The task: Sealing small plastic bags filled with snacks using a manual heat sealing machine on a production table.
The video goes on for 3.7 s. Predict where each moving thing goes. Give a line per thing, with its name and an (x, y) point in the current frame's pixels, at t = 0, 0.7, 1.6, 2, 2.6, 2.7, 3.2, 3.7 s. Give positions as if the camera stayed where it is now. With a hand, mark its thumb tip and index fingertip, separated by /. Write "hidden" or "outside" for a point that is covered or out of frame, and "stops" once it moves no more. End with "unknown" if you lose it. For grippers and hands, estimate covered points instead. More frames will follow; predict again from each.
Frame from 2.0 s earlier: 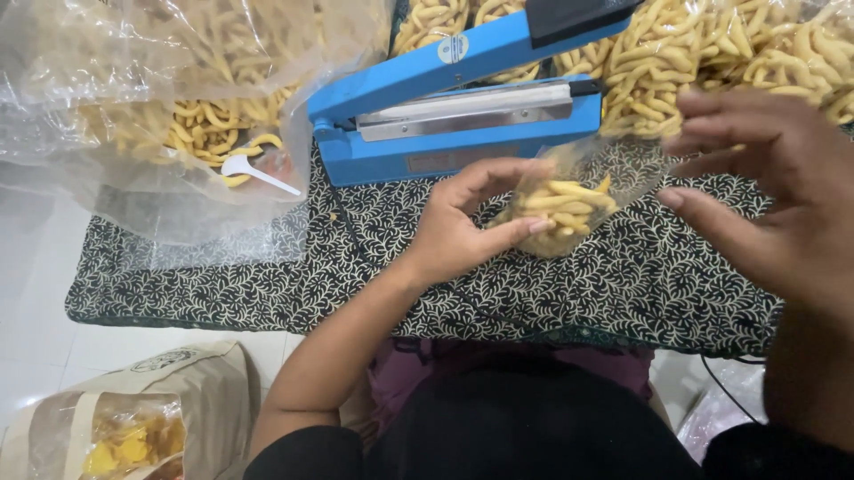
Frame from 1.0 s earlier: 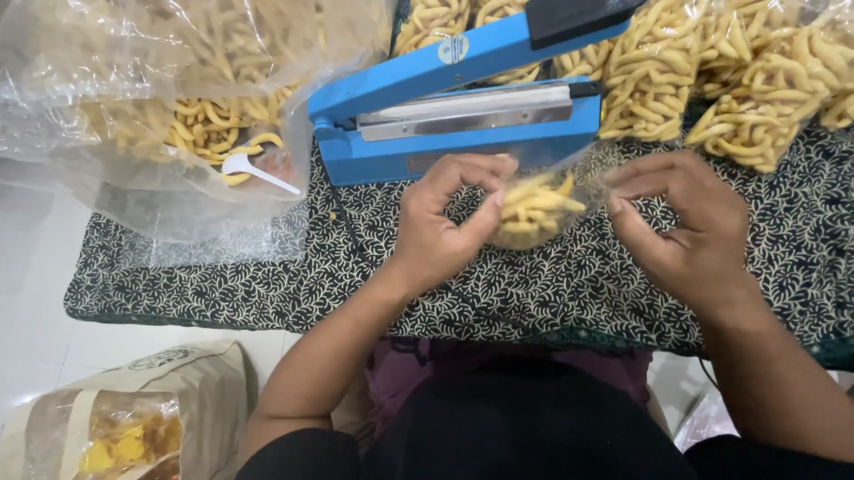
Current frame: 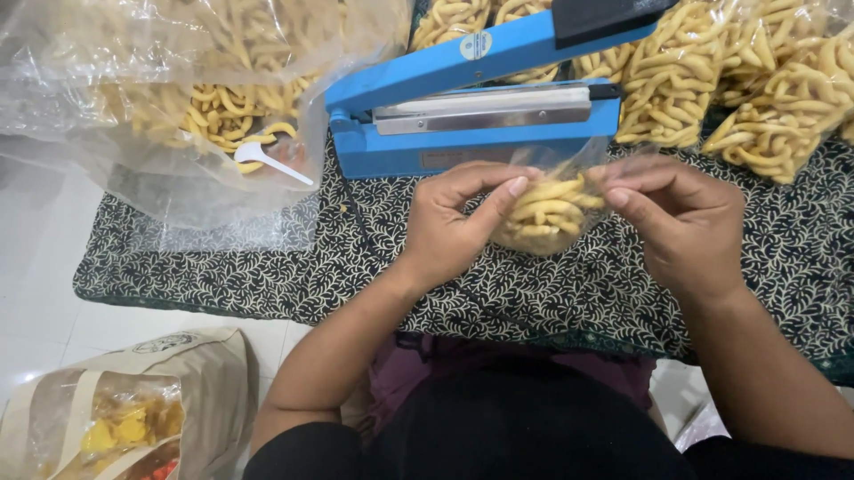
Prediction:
small clear bag of yellow snacks: (550, 207) (524, 214) (513, 227) (513, 235) (514, 235) (511, 234) (503, 216) (503, 205)
left hand: (522, 188)/(532, 176) (479, 188)/(484, 176) (479, 196)/(471, 195) (494, 212)/(491, 206) (482, 198)/(484, 198) (480, 188)/(483, 197) (444, 148)/(465, 158) (500, 229)/(488, 194)
right hand: (607, 197)/(613, 191) (584, 182)/(603, 175) (574, 210)/(552, 195) (571, 215)/(560, 188) (576, 203)/(582, 198) (575, 189)/(578, 186) (549, 155)/(552, 141) (553, 142)/(553, 129)

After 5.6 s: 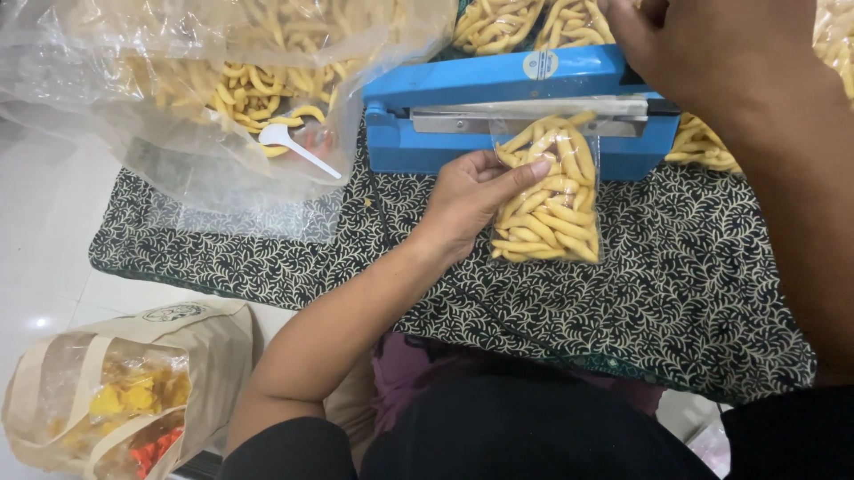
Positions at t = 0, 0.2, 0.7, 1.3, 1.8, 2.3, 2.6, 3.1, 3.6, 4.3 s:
small clear bag of yellow snacks: (550, 183) (550, 179) (547, 177) (546, 178) (546, 177) (547, 178) (548, 180) (564, 178) (565, 211) (565, 220)
left hand: (542, 171)/(531, 162) (544, 166)/(534, 160) (526, 168)/(530, 177) (519, 167)/(535, 181) (522, 169)/(541, 181) (530, 181)/(545, 188) (532, 184)/(542, 181) (538, 182)/(558, 177) (549, 270)/(555, 212) (544, 209)/(547, 161)
right hand: (611, 3)/(663, 50) (604, 22)/(652, 66) (592, 49)/(601, 46) (596, 51)/(589, 36) (589, 53)/(622, 86) (591, 51)/(627, 78) (587, 44)/(640, 83) (596, 17)/(635, 23) unknown

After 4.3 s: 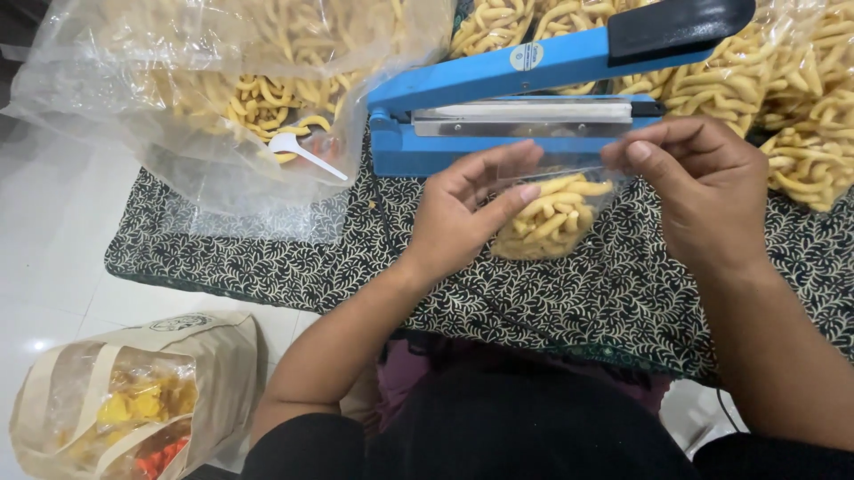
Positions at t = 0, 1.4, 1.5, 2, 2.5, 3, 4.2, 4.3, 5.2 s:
left hand: (534, 196)/(535, 152) (513, 179)/(530, 155) (526, 185)/(528, 154) (522, 194)/(524, 164) (522, 216)/(522, 181) (523, 189)/(519, 186) (520, 188)/(515, 187) (520, 189)/(514, 189) (549, 198)/(545, 181)
right hand: (628, 146)/(634, 141) (640, 169)/(642, 159) (636, 177)/(645, 159) (627, 191)/(638, 170) (629, 196)/(630, 183) (635, 186)/(637, 189) (619, 181)/(623, 189) (616, 185)/(619, 180) (596, 189)/(603, 172)

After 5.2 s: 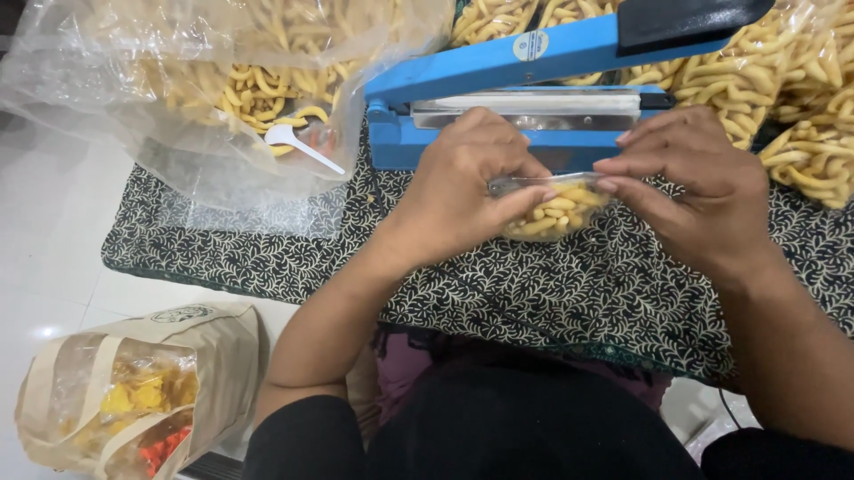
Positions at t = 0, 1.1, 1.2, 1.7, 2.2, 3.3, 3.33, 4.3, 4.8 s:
small clear bag of yellow snacks: (555, 208) (561, 194) (559, 187) (552, 201) (545, 204) (550, 197) stops
left hand: (550, 196)/(546, 178) (549, 202)/(518, 106) (540, 195)/(510, 122) (538, 172)/(549, 154) (491, 173)/(524, 174) (538, 179)/(531, 155) (537, 177)/(530, 155) (529, 185)/(512, 147) (554, 183)/(546, 146)
right hand: (600, 186)/(607, 169) (595, 198)/(611, 127) (603, 188)/(607, 151) (606, 172)/(614, 160) (644, 179)/(616, 185) (590, 199)/(608, 142) (593, 188)/(608, 147) (613, 170)/(616, 140) (604, 175)/(612, 141)

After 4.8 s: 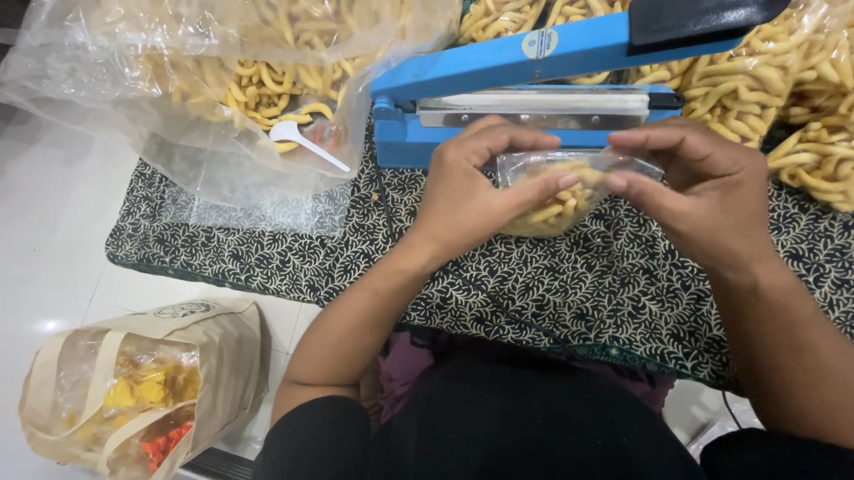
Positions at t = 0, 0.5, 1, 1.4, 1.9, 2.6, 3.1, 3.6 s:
small clear bag of yellow snacks: (558, 192) (554, 179) (552, 193) (553, 196) (555, 193) (544, 176) stops
left hand: (562, 182)/(554, 144) (548, 192)/(545, 115) (526, 161)/(538, 144) (503, 170)/(524, 168) (545, 176)/(530, 170) (510, 144)/(511, 143) (513, 139)/(502, 142) (513, 138)/(506, 139)
right hand: (612, 175)/(621, 141) (636, 185)/(633, 125) (627, 155)/(630, 141) (635, 165)/(636, 166) (635, 167)/(633, 151) (608, 126)/(619, 117) (604, 111)/(613, 102) (661, 92)/(675, 103)

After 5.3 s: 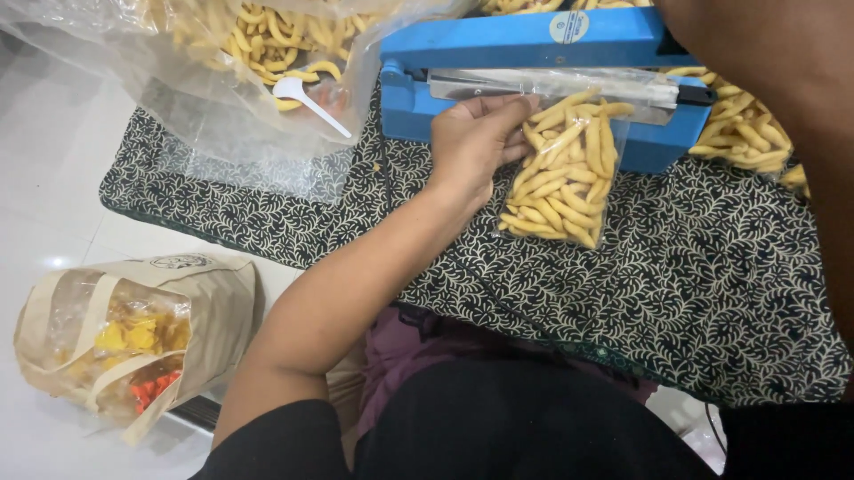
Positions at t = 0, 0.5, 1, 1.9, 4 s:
left hand: (533, 104)/(527, 106) (531, 103)/(527, 103) (532, 109)/(515, 113) (566, 154)/(560, 150) (529, 143)/(543, 137)

